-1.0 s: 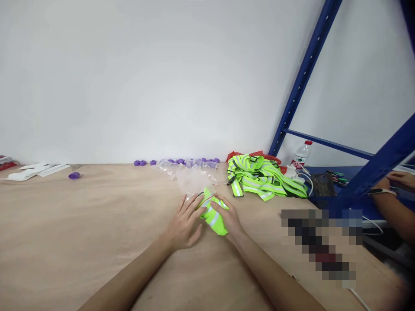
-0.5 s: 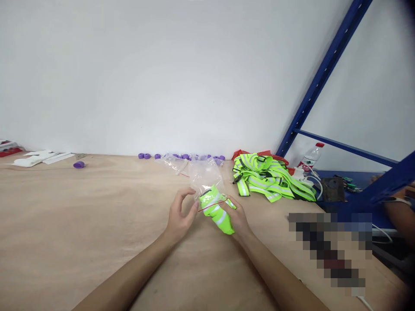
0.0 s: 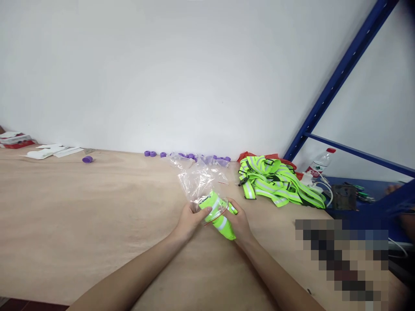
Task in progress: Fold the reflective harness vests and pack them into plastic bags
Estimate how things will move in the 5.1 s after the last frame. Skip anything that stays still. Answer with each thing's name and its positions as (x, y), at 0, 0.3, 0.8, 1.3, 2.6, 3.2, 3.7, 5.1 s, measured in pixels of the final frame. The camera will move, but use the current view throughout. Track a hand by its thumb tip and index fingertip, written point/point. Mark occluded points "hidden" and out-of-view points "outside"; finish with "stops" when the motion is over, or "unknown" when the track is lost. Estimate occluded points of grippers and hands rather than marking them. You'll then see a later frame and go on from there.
folded neon green reflective vest: (217, 214) (217, 211) (215, 211) (210, 207) (201, 197) (194, 188) (195, 188) (198, 191)
clear plastic zip bag: (202, 189) (203, 198) (206, 201) (204, 200) (203, 199) (197, 192) stops
left hand: (214, 207)/(212, 201) (219, 213)/(216, 203) (225, 220)/(218, 204) (218, 212)/(214, 200) (219, 212)/(213, 203) (211, 203)/(207, 201) (208, 202)/(207, 199) (212, 206)/(208, 201)
right hand: (219, 206)/(219, 201) (221, 203)/(225, 195) (219, 203)/(224, 195) (218, 206)/(220, 192) (213, 213)/(214, 211) (212, 209)/(210, 212) (218, 204)/(217, 209) (214, 210)/(212, 210)

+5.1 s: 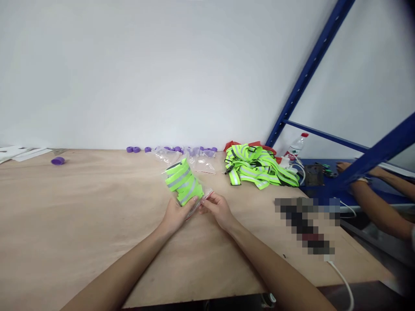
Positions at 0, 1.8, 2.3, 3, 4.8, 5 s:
folded neon green reflective vest: (184, 183) (125, 162) stops
clear plastic zip bag: (186, 186) (128, 164) stops
neon green harness vest with black buckles: hidden hidden (243, 153) (245, 154) (254, 3) (214, 114)
left hand: (199, 196)/(196, 192) (162, 144)/(157, 134) (248, 163)/(245, 147) (241, 154)/(237, 150) outside unknown
right hand: (201, 199)/(200, 200) (247, 192)/(251, 187) (248, 192)/(260, 185) (247, 193)/(259, 183) (321, 254)/(324, 242) (315, 248)/(325, 237)

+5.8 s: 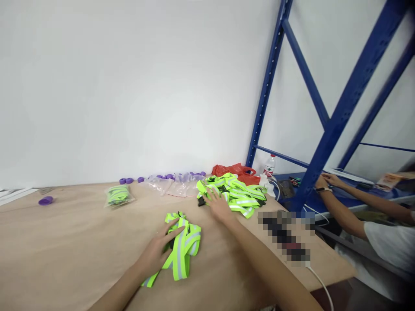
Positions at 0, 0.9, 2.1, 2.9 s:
neon green harness vest with black buckles: (178, 244) (185, 238) (184, 225) (184, 229)
left hand: (165, 247)/(184, 226) (179, 235)/(186, 234) (179, 237)/(184, 221) (159, 208)/(156, 213)
right hand: (212, 203)/(203, 196) (193, 217)/(189, 208) (193, 230)/(188, 211) (198, 211)/(197, 211)

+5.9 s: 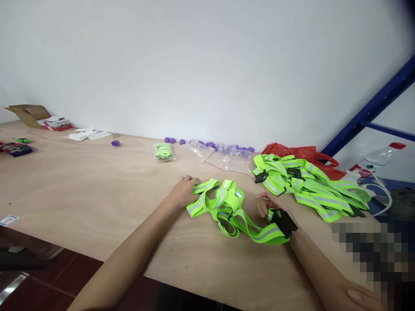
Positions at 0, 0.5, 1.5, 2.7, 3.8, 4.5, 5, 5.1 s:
neon green harness vest with black buckles: (226, 206) (227, 210) (228, 203) (234, 194) (240, 198) (230, 199) (241, 199) (242, 196)
left hand: (199, 195)/(201, 183) (195, 169)/(196, 174) unknown
right hand: (266, 189)/(255, 199) (249, 202)/(247, 210) (257, 207)/(248, 200) (243, 205)/(237, 198) (274, 199)/(277, 191) (247, 205)/(243, 201) (256, 191)/(248, 185) (259, 190)/(250, 182)

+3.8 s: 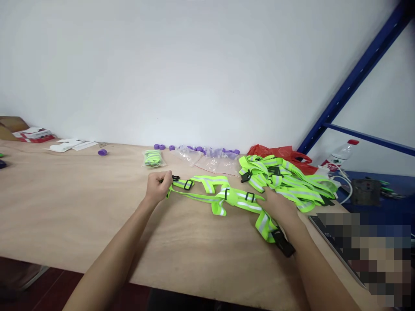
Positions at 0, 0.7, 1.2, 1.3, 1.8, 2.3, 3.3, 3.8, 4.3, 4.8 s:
neon green harness vest with black buckles: (226, 198) (216, 199) (226, 198) (227, 195) (232, 182) (231, 193) (217, 205) (215, 192) (213, 190) (208, 196)
left hand: (171, 172)/(164, 187) (185, 175)/(190, 188) (216, 216)/(218, 202) (216, 222)/(216, 213) (190, 186)/(186, 194) (186, 182)/(182, 189) (192, 184)/(195, 184) (163, 171)/(166, 168) unknown
right hand: (258, 196)/(260, 189) (233, 203)/(229, 200) (239, 190)/(233, 185) (241, 188)/(235, 181) (260, 183)/(253, 170) (268, 183)/(260, 170) (258, 187)/(251, 174) (276, 180)/(277, 170) (269, 180)/(269, 175) (232, 198)/(230, 189)

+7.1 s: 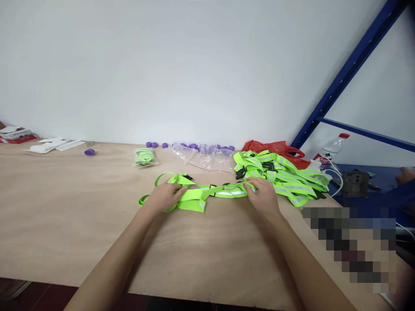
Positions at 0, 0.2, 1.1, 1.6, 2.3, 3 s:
neon green harness vest with black buckles: (202, 194) (200, 195) (200, 201) (206, 205) (199, 209) (197, 208)
left hand: (186, 188)/(181, 196) (181, 187)/(178, 196) (174, 195)/(173, 196) (194, 195)/(197, 192) (181, 196)/(167, 206) (196, 192)/(201, 188)
right hand: (245, 183)/(244, 186) (251, 182)/(250, 182) (223, 201)/(220, 199) (223, 201)/(217, 191) (222, 204)/(221, 211) (212, 217)/(207, 189)

